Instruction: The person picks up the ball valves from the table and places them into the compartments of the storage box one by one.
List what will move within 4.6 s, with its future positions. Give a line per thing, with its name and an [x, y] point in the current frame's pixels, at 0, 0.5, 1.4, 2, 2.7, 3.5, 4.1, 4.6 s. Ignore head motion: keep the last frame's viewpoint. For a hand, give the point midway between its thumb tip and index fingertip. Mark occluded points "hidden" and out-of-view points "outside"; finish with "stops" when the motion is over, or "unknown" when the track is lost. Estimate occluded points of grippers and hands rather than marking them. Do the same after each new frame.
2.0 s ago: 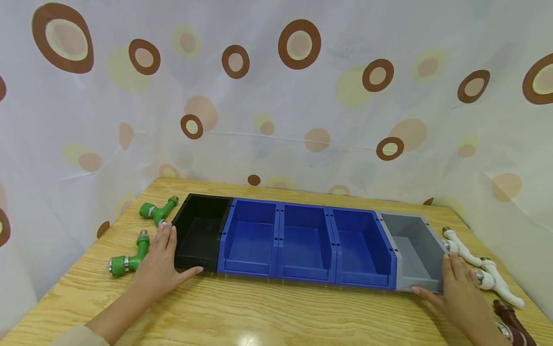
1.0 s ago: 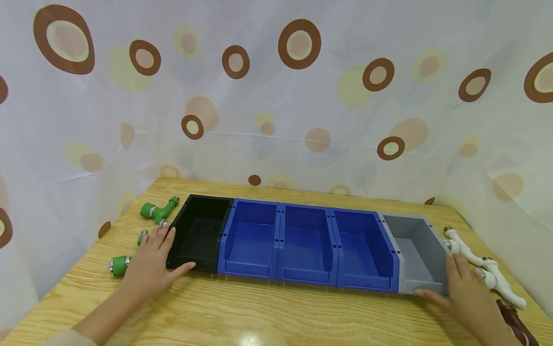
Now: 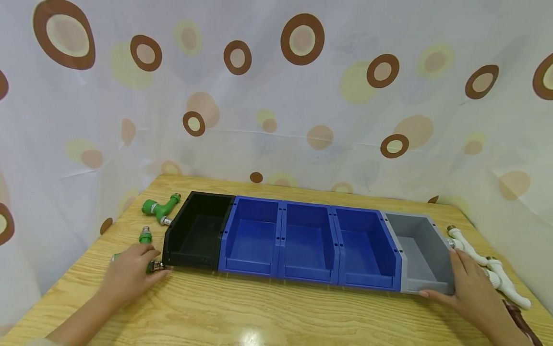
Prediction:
green valve with silver fittings: [138, 251] [138, 252] [136, 252] [135, 252] [132, 247] [138, 229] [158, 219] [181, 219]
left hand: [176, 261] [174, 265] [169, 266] [162, 263] [160, 254] [165, 237] [182, 231] [203, 229]

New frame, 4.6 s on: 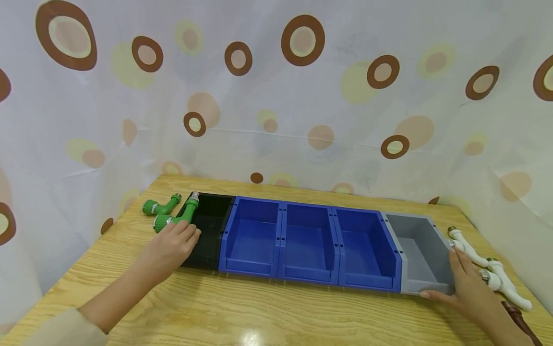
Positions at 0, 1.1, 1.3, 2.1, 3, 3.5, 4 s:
green valve with silver fittings: [181, 219] [200, 220] [200, 219] [204, 224] [209, 230] stops
left hand: [203, 229] [222, 231] [220, 231] [218, 236] [220, 243] stops

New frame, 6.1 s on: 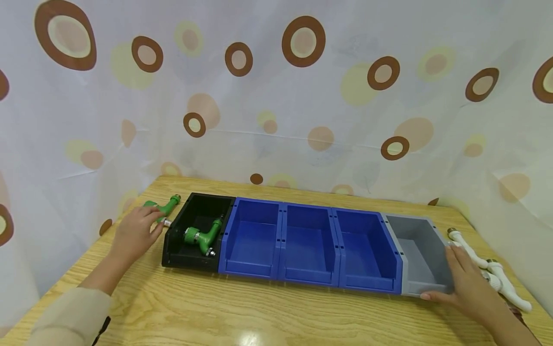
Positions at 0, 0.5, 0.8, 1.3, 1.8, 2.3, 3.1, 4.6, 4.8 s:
green valve with brass tip: [162, 210] [162, 210] [162, 210] [163, 210] [163, 212] [162, 216] [158, 223] [158, 228] [156, 230]
left hand: [175, 219] [177, 225] [178, 224] [179, 225] [177, 228] [176, 231] [176, 236] [159, 226] [158, 228]

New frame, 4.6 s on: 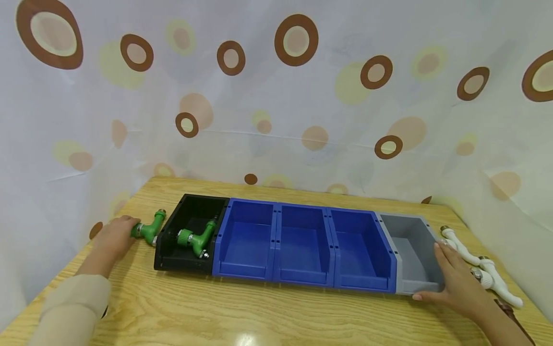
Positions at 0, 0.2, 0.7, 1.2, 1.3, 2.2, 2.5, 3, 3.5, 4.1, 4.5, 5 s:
green valve with brass tip: [149, 231] [148, 232] [144, 236] [139, 237] [138, 236] [141, 221] [139, 219] [147, 212] [168, 210] [187, 213] [197, 215] [208, 219]
left hand: [151, 228] [150, 230] [145, 236] [141, 235] [139, 234] [140, 223] [138, 219] [146, 213] [167, 210] [186, 212] [195, 214] [206, 218]

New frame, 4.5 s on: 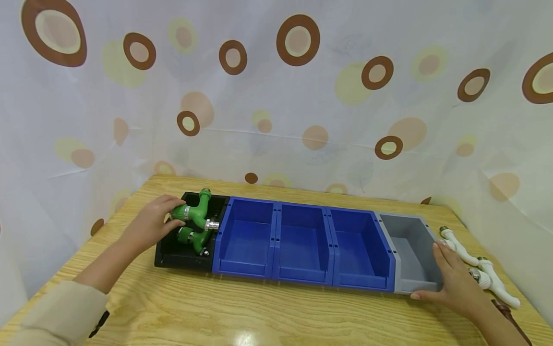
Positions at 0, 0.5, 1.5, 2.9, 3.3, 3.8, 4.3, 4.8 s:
green valve with brass tip: [197, 213] [208, 217] [237, 222] [249, 230] [250, 233] [250, 236] [252, 240] [251, 243]
left hand: [196, 212] [206, 216] [234, 221] [246, 226] [247, 227] [249, 230] [250, 234] [249, 236]

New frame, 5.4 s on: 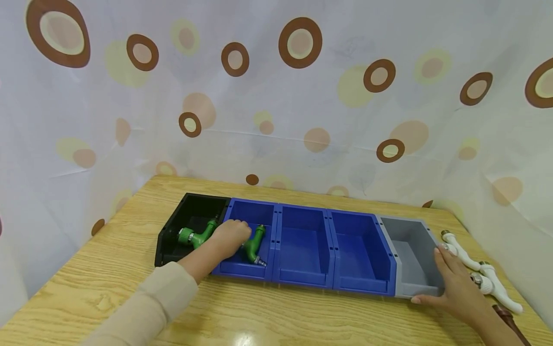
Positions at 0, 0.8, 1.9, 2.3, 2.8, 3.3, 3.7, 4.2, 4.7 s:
left hand: [249, 236] [249, 236] [245, 235] [237, 237] [223, 237] [209, 240] [199, 242] stops

